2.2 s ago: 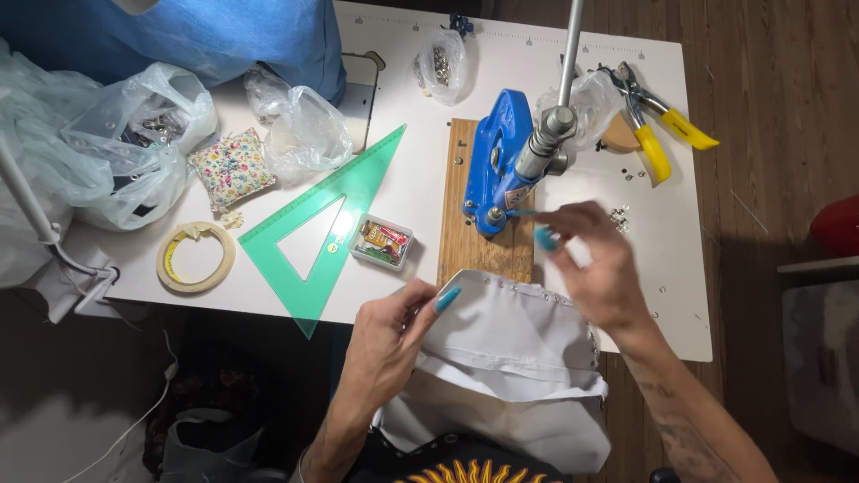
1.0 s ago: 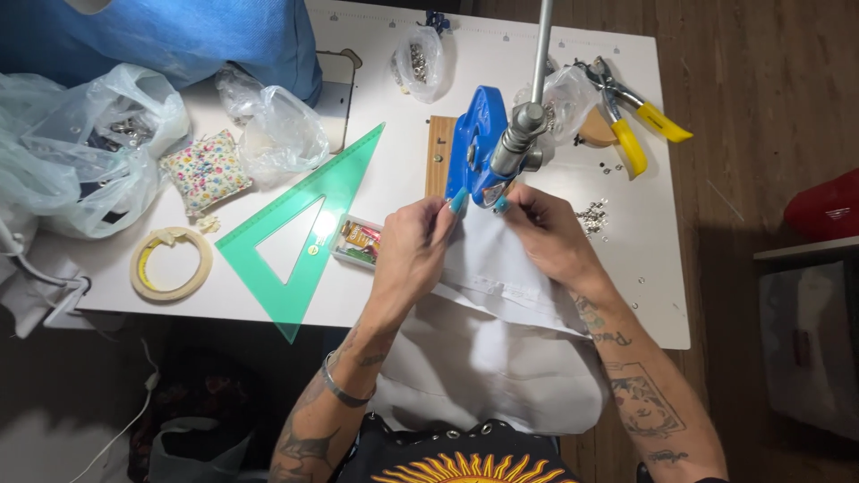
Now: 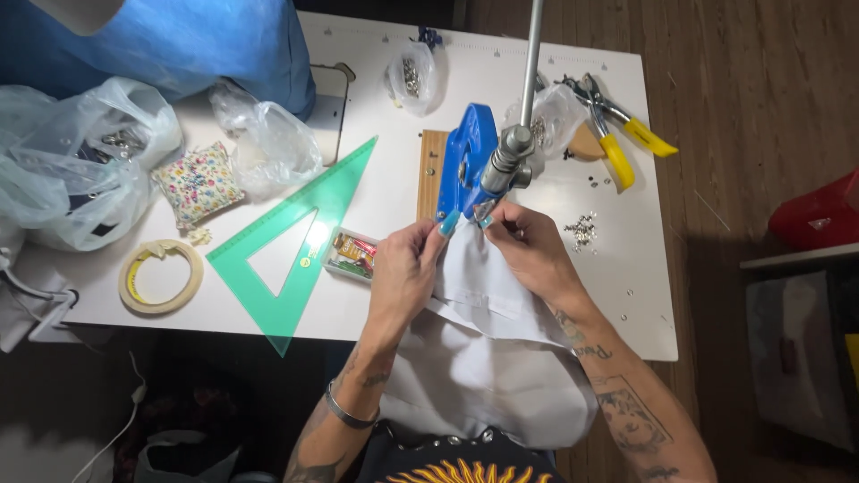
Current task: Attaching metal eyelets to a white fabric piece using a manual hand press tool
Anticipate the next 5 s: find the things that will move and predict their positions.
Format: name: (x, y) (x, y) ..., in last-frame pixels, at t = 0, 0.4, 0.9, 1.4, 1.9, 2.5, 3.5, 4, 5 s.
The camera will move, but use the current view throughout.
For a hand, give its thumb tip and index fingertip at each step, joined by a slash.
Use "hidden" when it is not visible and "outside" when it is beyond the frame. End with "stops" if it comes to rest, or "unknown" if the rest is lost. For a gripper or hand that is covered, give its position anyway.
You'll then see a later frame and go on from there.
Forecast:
white fabric piece: (483, 333) (491, 336) (501, 340) (497, 344) (488, 346) (475, 349) (478, 339) (479, 340) (471, 340)
right hand: (489, 223)/(490, 235) (543, 224)/(551, 209) (650, 319)/(659, 292) (630, 360)/(628, 324) (609, 306)/(611, 297) (474, 219)/(481, 226) (477, 229)/(470, 223) (462, 235)/(465, 222) (456, 232)/(462, 217)

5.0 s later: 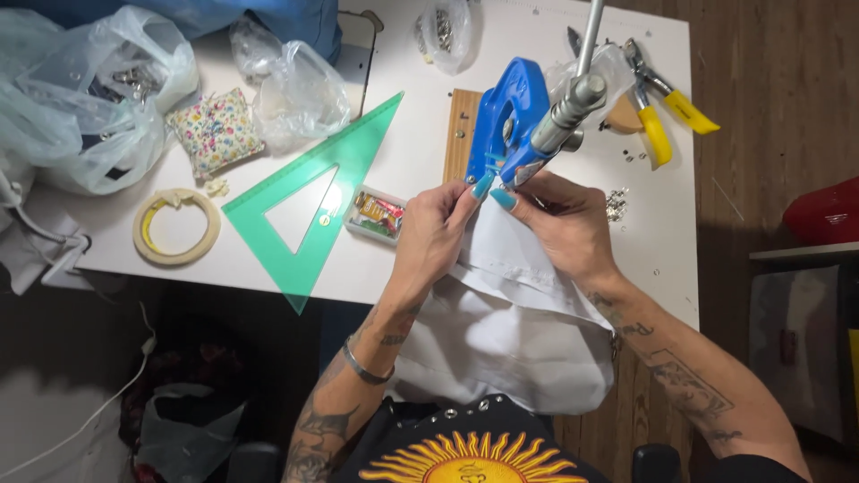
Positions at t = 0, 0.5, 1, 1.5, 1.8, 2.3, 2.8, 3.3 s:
right hand: (493, 196)/(501, 180) (491, 189)/(499, 187) (498, 187)/(503, 180) (504, 228)/(518, 193) (496, 239)/(495, 192) (523, 209)/(500, 190) (526, 208)/(505, 190) (537, 200)/(512, 182)

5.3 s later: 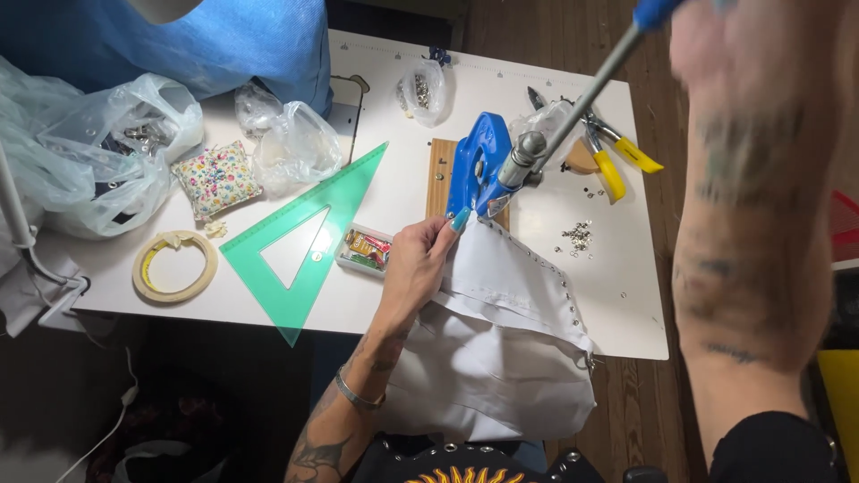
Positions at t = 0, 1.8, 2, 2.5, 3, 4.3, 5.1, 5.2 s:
white fabric piece: (490, 335) (489, 326) (488, 321) (492, 321) (506, 366) (499, 395) (489, 387) (484, 389)
press lever with blue grip: (604, 74) hidden (540, 97) stops
left hand: (458, 220)/(439, 251) (451, 216)/(452, 248) (448, 216)/(452, 248) (454, 212)/(458, 247) (477, 307)/(448, 334) (464, 314)/(448, 343) (461, 307)/(455, 336) (455, 309)/(453, 337)

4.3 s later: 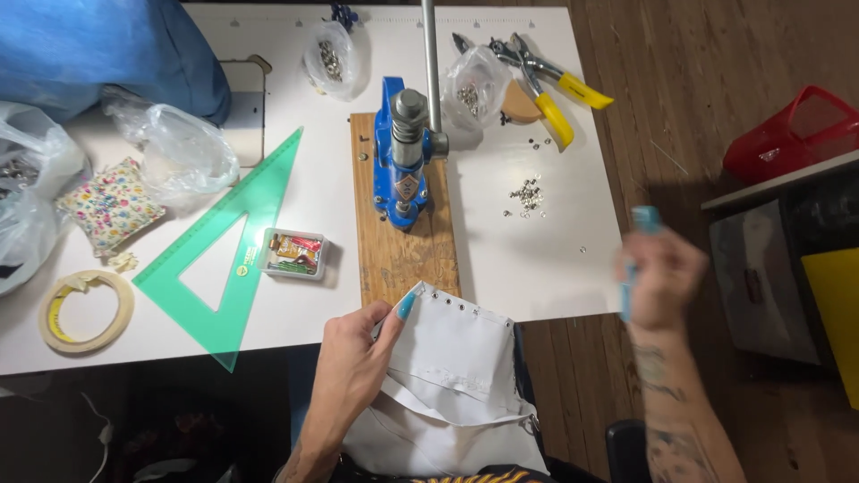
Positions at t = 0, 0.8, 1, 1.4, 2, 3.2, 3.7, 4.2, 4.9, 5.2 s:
white fabric piece: (450, 389) (435, 385) (431, 387) (431, 391) (420, 396) (398, 357) (401, 339) (394, 339) (399, 342) (398, 332)
left hand: (403, 309)/(390, 343) (393, 304)/(394, 335) (390, 307)/(394, 336) (389, 306)/(394, 337) (388, 307)/(391, 339) (380, 243)/(384, 262) (365, 211)/(372, 241) (368, 214)/(374, 236) (377, 219)/(370, 217) (391, 228)/(396, 182)
right hand: (635, 233)/(626, 267) (494, 216)/(512, 210) (503, 220)/(509, 216) (485, 217)/(506, 209) (402, 202)/(406, 204) (426, 219)/(435, 241) (415, 191)/(425, 212) stops

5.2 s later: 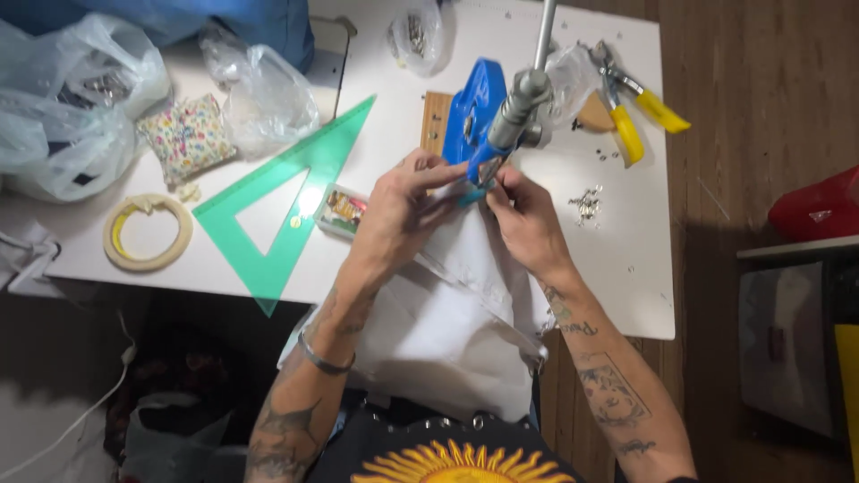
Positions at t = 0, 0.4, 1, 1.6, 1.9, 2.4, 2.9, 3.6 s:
white fabric piece: (446, 311) (450, 315) (482, 313) (480, 314) (476, 317) (463, 325) (455, 319) (456, 314)
left hand: (461, 209)/(478, 164) (461, 205)/(476, 180) (479, 205)/(486, 201) (476, 203)/(487, 191) (465, 206)/(480, 191) (462, 205)/(479, 189) (462, 203)/(476, 187) (469, 201)/(466, 184)
right hand: (484, 179)/(487, 198) (492, 185)/(486, 200) (650, 287)/(654, 268) (625, 320)/(625, 292) (622, 344)/(621, 342) (505, 200)/(508, 198) (475, 193)/(477, 191) (466, 193)/(476, 191)

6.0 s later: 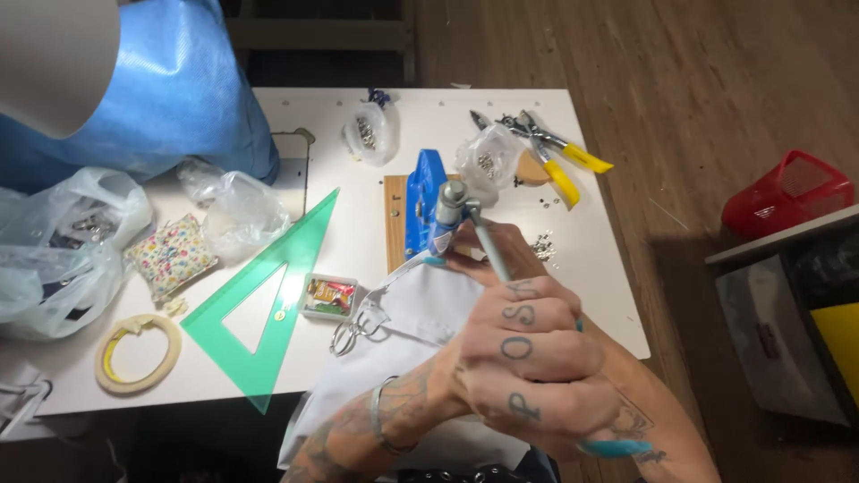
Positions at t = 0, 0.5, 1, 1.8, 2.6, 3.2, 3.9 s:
white fabric piece: (409, 342) (450, 405) (429, 375) (490, 434) (421, 430) (412, 411) (415, 448)
press lever with blue grip: (503, 275) (557, 285) (466, 96) (465, 128) stops
left hand: (590, 416)/(579, 391) (597, 289)/(622, 307) (462, 8)/(464, 6) (462, 390)/(457, 387) (441, 353)/(429, 343) (439, 339)/(420, 327) (452, 362)/(427, 352)
right hand: (441, 260)/(440, 250) (453, 285)/(466, 239) (454, 277)/(471, 258) (504, 369)/(497, 367) (555, 267)/(564, 264) (518, 251)/(519, 244) (517, 257)/(536, 243)

